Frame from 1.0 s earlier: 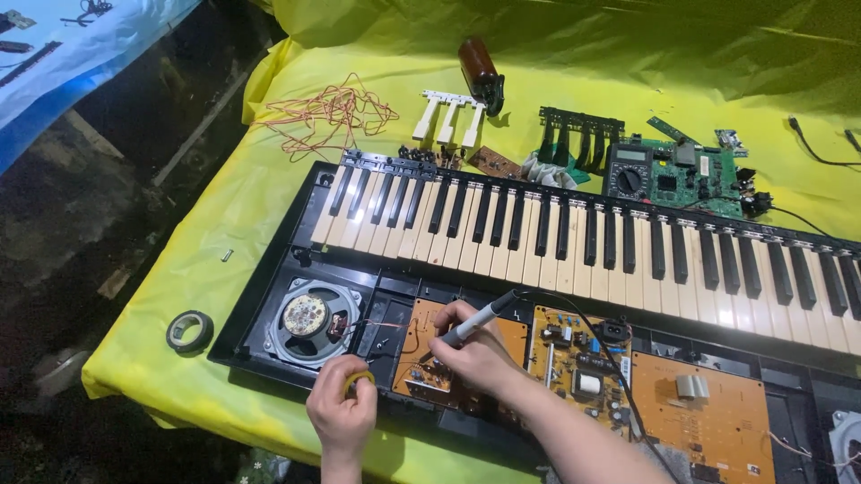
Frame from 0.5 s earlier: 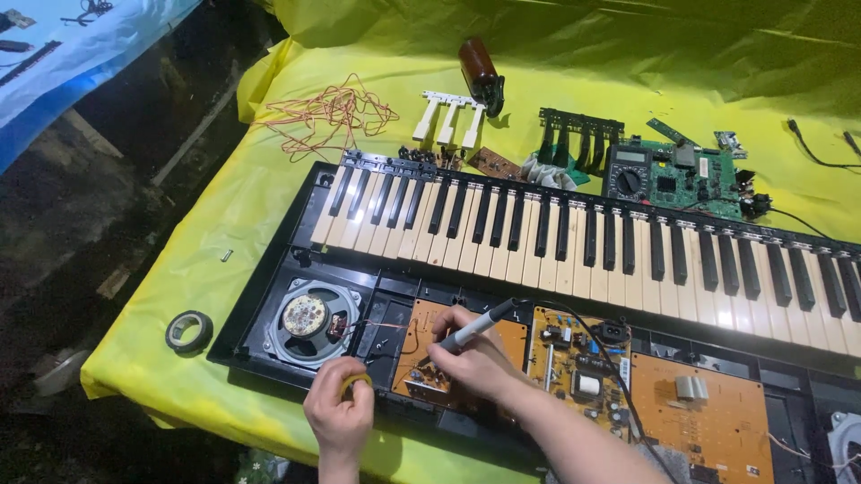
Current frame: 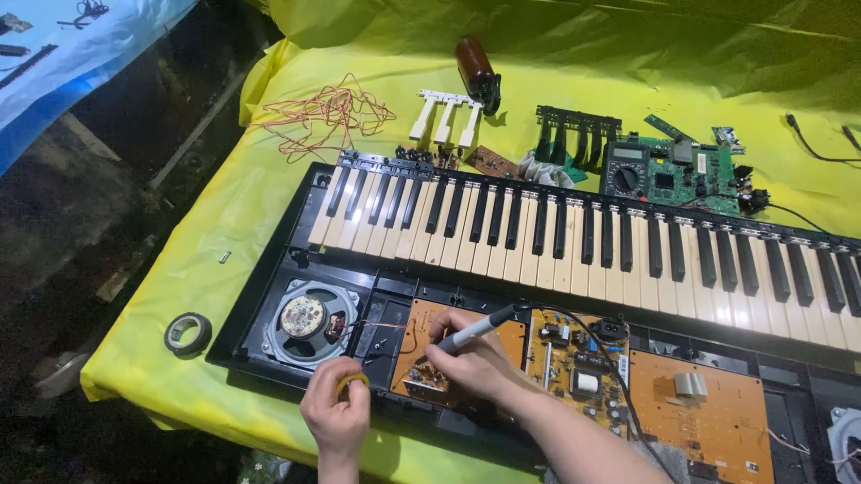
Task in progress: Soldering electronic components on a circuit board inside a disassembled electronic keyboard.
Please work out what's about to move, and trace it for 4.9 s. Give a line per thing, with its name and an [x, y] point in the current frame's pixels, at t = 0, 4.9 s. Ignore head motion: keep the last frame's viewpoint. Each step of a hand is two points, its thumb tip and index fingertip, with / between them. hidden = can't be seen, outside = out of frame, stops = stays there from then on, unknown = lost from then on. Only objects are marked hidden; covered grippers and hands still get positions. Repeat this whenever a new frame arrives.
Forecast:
gray soldering iron: [464, 335] [482, 329]
yellow solder spool: [352, 384] [428, 327]
right hand: [428, 351]/[434, 345] [428, 337]/[429, 325]

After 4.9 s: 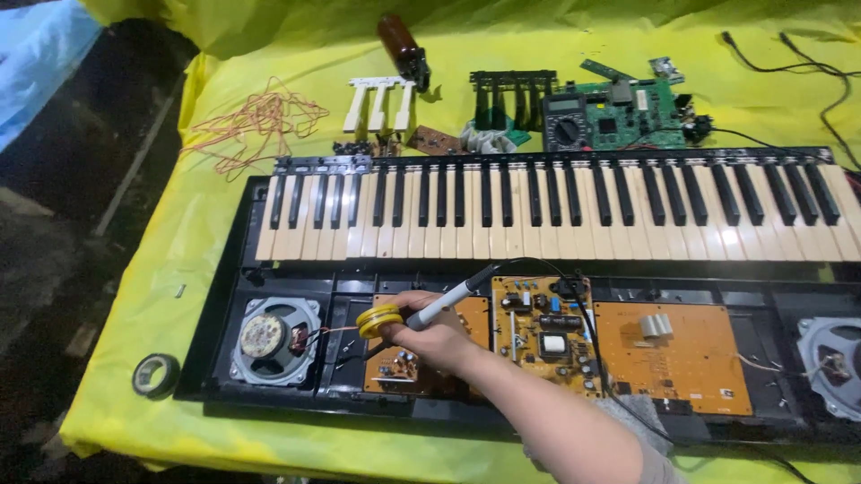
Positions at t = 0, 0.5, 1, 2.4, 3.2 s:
gray soldering iron: [433, 311] [430, 310] [445, 312] [461, 296] [436, 325]
yellow solder spool: [378, 320] [383, 317] [393, 331] [335, 407] [338, 398]
right hand: [379, 330]/[380, 317] [383, 325]/[382, 311] [394, 341]/[393, 324] [408, 317]/[416, 322] [391, 345]/[403, 346]

